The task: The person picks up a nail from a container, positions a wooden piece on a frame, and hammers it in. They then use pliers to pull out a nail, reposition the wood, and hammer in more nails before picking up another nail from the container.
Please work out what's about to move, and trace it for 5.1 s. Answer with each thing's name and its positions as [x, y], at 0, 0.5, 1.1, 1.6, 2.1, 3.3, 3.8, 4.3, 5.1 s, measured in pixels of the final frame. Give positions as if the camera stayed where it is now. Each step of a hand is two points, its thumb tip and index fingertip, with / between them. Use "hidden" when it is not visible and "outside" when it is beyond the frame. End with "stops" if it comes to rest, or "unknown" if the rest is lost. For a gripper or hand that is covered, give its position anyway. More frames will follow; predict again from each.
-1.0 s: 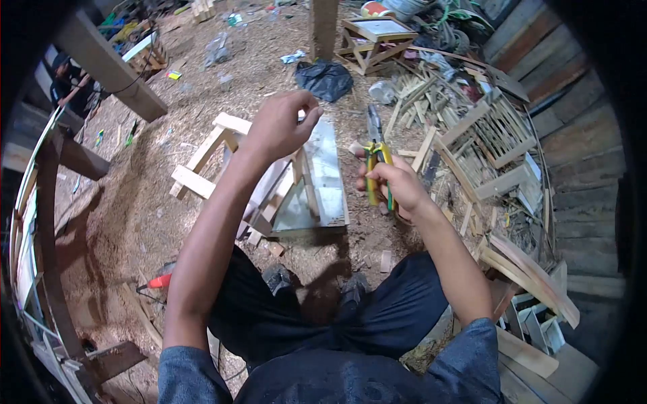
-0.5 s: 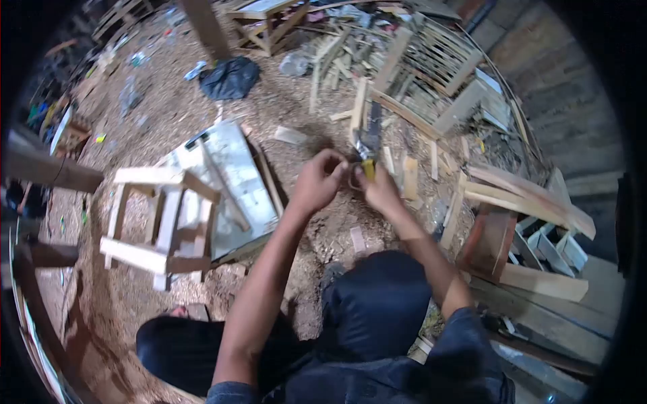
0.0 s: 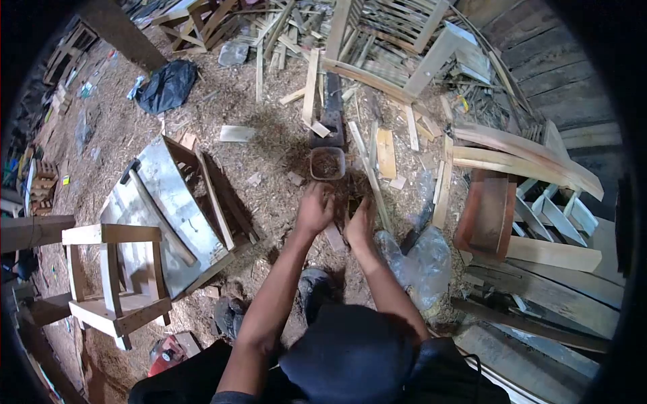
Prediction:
small clear plastic container of nails: [327, 164] [327, 164] [327, 164] [327, 164] [327, 164] [327, 164] [320, 175] [308, 189] [23, 191]
left hand: [330, 196]/[328, 188] [314, 174]/[314, 162] [312, 175]/[314, 163] [311, 170]/[313, 161] [330, 155]/[327, 146] [308, 165]/[310, 157] [311, 184]/[310, 172] [301, 199]/[299, 188] [47, 233]/[64, 218]
right hand: [347, 210]/[367, 193] [333, 168]/[327, 164] [334, 170]/[327, 165] [329, 160]/[329, 155] [335, 144]/[334, 139] [322, 157]/[323, 158] [327, 172]/[325, 168] [328, 179]/[332, 171] [111, 23]/[129, 10]

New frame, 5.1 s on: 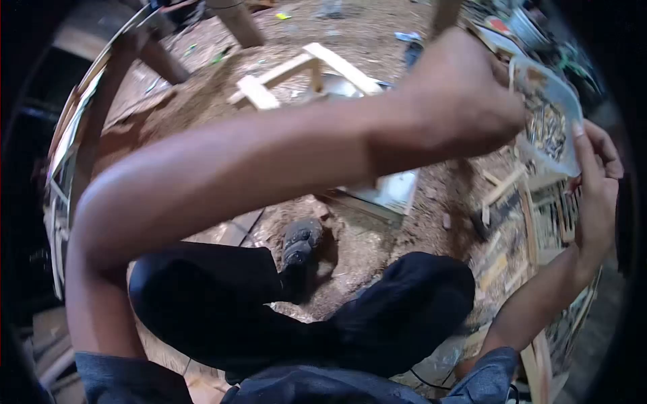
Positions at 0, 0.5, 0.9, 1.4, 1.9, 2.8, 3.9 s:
small clear plastic container of nails: [544, 118] [111, 92] [175, 149] [245, 157] [246, 159] [251, 158] [179, 79]
left hand: [498, 111]/[491, 117] [158, 98]/[180, 80] [199, 162]/[203, 152] [249, 168]/[251, 169] [250, 168]/[250, 165] [247, 168]/[247, 165] [185, 3]/outside
right hand: [574, 132]/[570, 123] [210, 54]/[227, 52] [218, 152]/[220, 136] [269, 159]/[270, 151] [256, 160]/[255, 156] [259, 148]/[260, 146] [207, 10]/[216, 2]

